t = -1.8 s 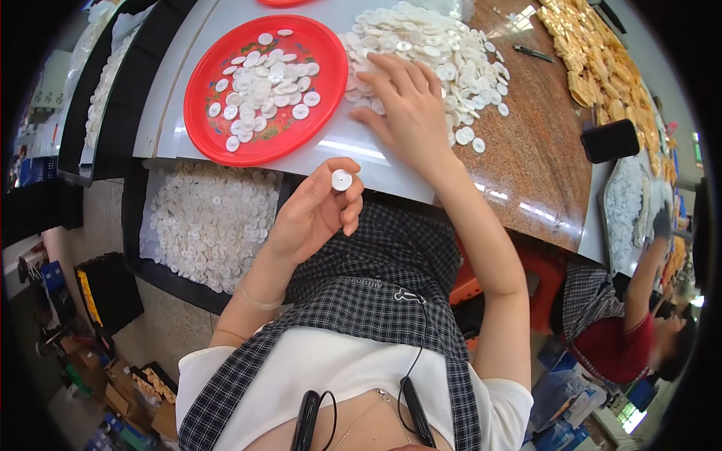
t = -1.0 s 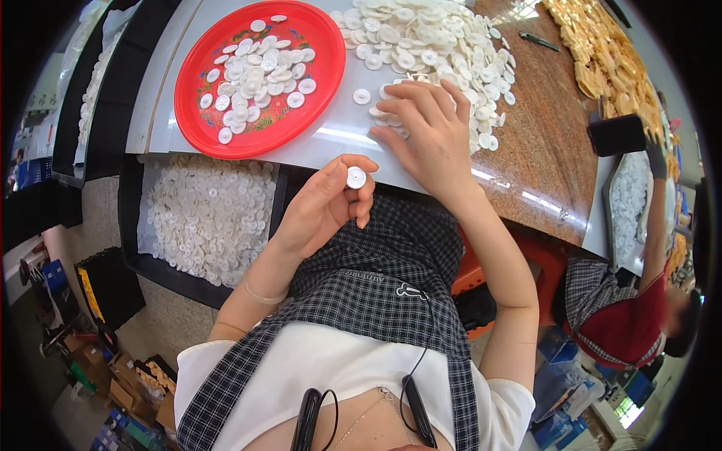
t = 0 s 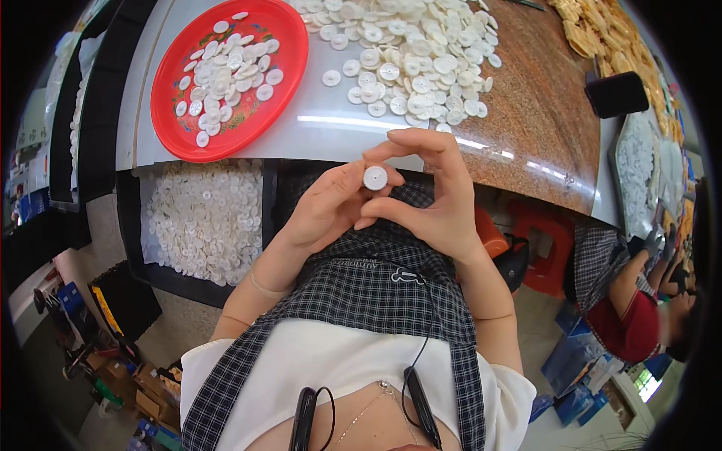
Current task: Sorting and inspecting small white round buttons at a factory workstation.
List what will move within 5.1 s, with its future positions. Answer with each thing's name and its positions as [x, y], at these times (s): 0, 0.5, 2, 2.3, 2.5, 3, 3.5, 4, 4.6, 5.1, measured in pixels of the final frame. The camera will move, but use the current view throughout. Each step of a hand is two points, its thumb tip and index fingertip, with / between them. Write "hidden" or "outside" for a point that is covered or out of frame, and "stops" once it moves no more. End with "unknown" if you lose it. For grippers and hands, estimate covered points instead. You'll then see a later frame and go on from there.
handful of white buttons: hidden hidden [378, 196] [382, 188] [387, 200] [384, 199] [384, 196] [234, 117] [309, 137] [316, 140]
white round button: hidden [414, 135] [410, 163] [411, 172] [402, 181] [394, 179] [392, 177] hidden hidden hidden
white round button: [443, 129] [443, 129] [443, 129] [443, 129] [443, 129] [443, 135] [437, 141] stops
left hand: [352, 161]/[400, 161] [363, 157]/[396, 168] [366, 158]/[404, 160] [370, 157]/[398, 164] [384, 169]/[402, 173] [376, 163]/[409, 174] [376, 162]/[408, 170] [201, 104]/[225, 73] [261, 117]/[315, 103] [273, 123]/[321, 110]
right hand: [372, 196]/[389, 141] [424, 177]/[431, 155] [414, 177]/[420, 166] [421, 177]/[428, 166] [414, 182]/[417, 169] [445, 150]/[454, 140] [434, 165]/[439, 154] [433, 159]/[436, 152] stops

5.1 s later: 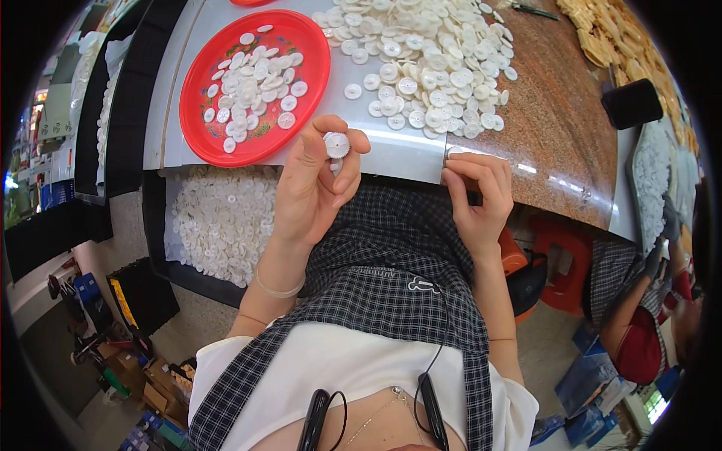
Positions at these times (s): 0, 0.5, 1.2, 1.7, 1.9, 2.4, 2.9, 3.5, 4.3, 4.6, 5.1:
handful of white buttons: [336, 150] [367, 164] [399, 178] [398, 175] [400, 176] [406, 177] [405, 188] [418, 220] [416, 206] [417, 214] [387, 208]
left hand: [296, 133]/[341, 123] [346, 142]/[383, 125] [385, 155]/[424, 144] [372, 147]/[419, 142] [383, 154]/[421, 141] [378, 148]/[426, 142] [398, 159]/[427, 173] [444, 186]/[466, 187] [437, 179]/[453, 174] [436, 183]/[455, 184] [387, 177]/[427, 175]
right hand: [450, 172]/[452, 165] [445, 191]/[448, 179] [447, 185]/[453, 178] [445, 185]/[450, 176] [444, 185]/[448, 177] [431, 204]/[411, 175] [474, 187]/[469, 177] [459, 177]/[473, 160] [474, 144]/[474, 135] [482, 151]/[484, 145] [471, 147]/[489, 133]

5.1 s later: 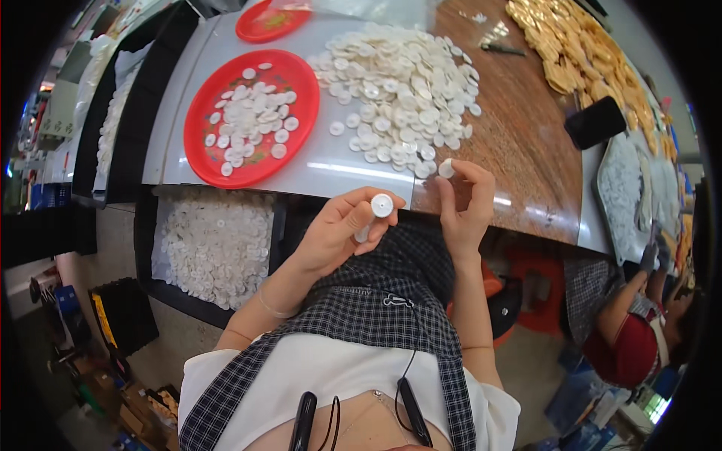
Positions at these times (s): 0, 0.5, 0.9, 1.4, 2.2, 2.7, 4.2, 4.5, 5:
handful of white buttons: [363, 231] [376, 235] [386, 242] [341, 209] [382, 259] [377, 237] [376, 251] stops
white round button: [447, 169] [432, 202] [406, 216] [355, 175] hidden hidden hidden hidden hidden
white round button: [452, 143] [452, 143] [452, 143] [452, 143] [428, 225] [390, 208] hidden hidden hidden
white round button: hidden [424, 173] [424, 173] [424, 173] [424, 173] [423, 173] [401, 220] stops
left hand: [363, 203]/[399, 204] [384, 207]/[407, 200] [389, 203]/[418, 219] [336, 175]/[366, 171] [402, 218]/[422, 230] [368, 194]/[413, 213] [378, 202]/[405, 223] [380, 203]/[411, 226] [379, 207]/[414, 225]
right hand: [439, 180]/[455, 167] [425, 212]/[451, 187] [406, 226]/[441, 197] [450, 198]/[472, 182] [437, 219]/[446, 206] [421, 183]/[428, 170] [391, 234]/[430, 197] [389, 238]/[426, 197] [426, 187]/[431, 177]

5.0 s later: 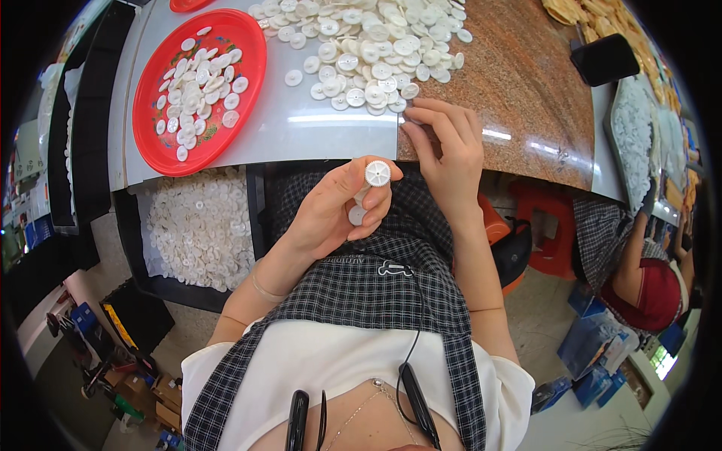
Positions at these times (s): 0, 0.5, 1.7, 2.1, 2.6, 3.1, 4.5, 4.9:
handful of white buttons: [359, 209] [360, 201] [361, 197] [355, 195] [357, 205] [349, 202] [355, 197] [354, 195]
white round button: [415, 109] [415, 126] [374, 164] hidden hidden hidden hidden hidden
white round button: [397, 104] [397, 104] [399, 107] [400, 124] [377, 170] [363, 165] hidden hidden
white round button: hidden hidden hidden hidden hidden hidden [400, 122] [398, 141]
left hand: [353, 159]/[401, 176] [348, 151]/[395, 171] [348, 143]/[392, 175] [339, 145]/[369, 181] [359, 151]/[393, 182] [344, 146]/[382, 179] [346, 146]/[387, 182] [347, 152]/[382, 180]
right hand: [412, 126]/[416, 114] [418, 158]/[421, 137] [404, 137]/[406, 122] [399, 152]/[403, 130] [395, 154]/[405, 133] [372, 119]/[371, 100] [405, 140]/[406, 126] [403, 161]/[406, 153]

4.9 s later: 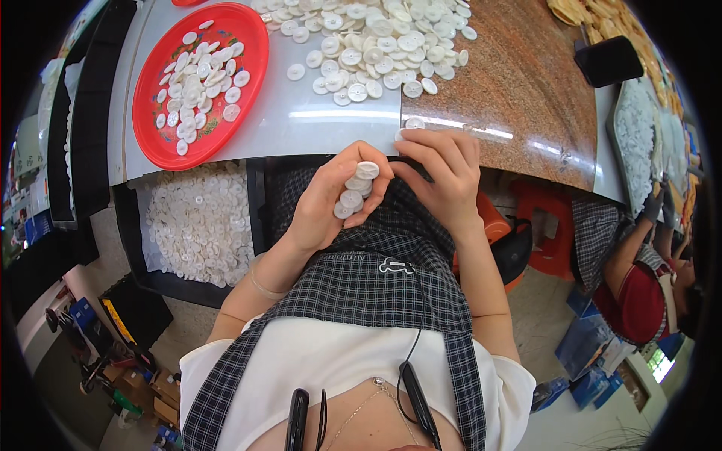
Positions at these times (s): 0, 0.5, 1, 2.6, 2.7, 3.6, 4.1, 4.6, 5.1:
handful of white buttons: [355, 191] [365, 201] [359, 201] [348, 199] [349, 198] [345, 192] [350, 199] [342, 177] [341, 182]
white round button: [400, 136] [398, 169] [386, 173] hidden hidden hidden hidden hidden hidden
white round button: hidden hidden hidden [369, 116] [370, 116] [368, 168] [362, 154] [344, 157] [335, 143]
white round button: hidden hidden hidden [439, 89] [439, 89] [421, 95] [380, 150] [371, 166] [357, 153]
left hand: [349, 147]/[384, 176] [374, 148]/[392, 185] [365, 150]/[404, 180] [361, 156]/[375, 191] [363, 157]/[377, 188] [349, 175]/[389, 162] [367, 158]/[385, 141] [380, 183]/[377, 151] [353, 155]/[376, 145]
right hand: [405, 158]/[408, 149] [411, 154]/[428, 130] [436, 126]/[438, 114] [387, 124]/[386, 111] [386, 125]/[386, 113] [422, 116]/[422, 103] [392, 163]/[400, 159] [408, 116]/[401, 93] [399, 120]/[402, 107]

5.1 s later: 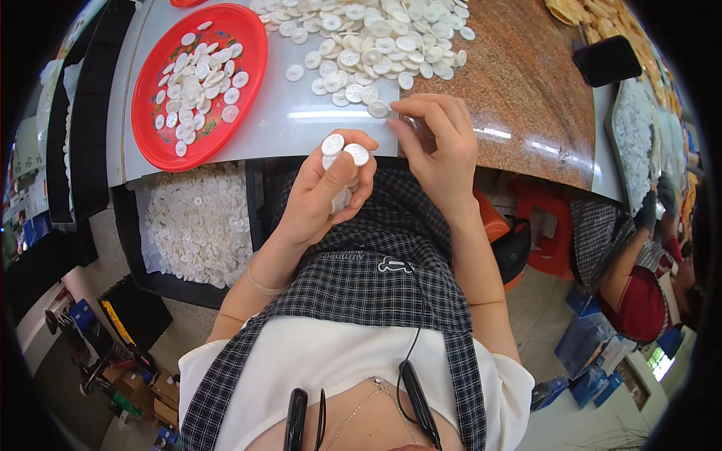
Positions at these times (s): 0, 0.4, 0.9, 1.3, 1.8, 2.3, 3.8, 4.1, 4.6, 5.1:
large red plastic plate: [200, 88] [200, 88] [200, 88] [200, 88] [200, 88] [200, 88] [202, 77] [219, 75] [232, 69] [239, 74]
handful of white buttons: [340, 183] [331, 185] [342, 174] [312, 155] [169, 102] hidden hidden hidden hidden hidden
white round button: [378, 108] [375, 122] [376, 156] [339, 135] hidden hidden hidden hidden hidden hidden
left hand: [351, 156]/[375, 146] [323, 133]/[347, 154] [370, 170]/[376, 140] [331, 144]/[328, 112] [190, 86]/[161, 74] [385, 161]/[391, 152] [240, 140]/[226, 132] [258, 139]/[247, 129] [286, 162]/[268, 151] [193, 142]/[149, 132]
right hand: [397, 121]/[400, 108] [386, 122]/[392, 112] [386, 141]/[417, 138] [394, 115]/[403, 111] [377, 105]/[387, 92] [406, 104]/[414, 94] [282, 18]/outside [314, 5]/outside [330, 56]/[319, 44] [320, 80]/[311, 63]

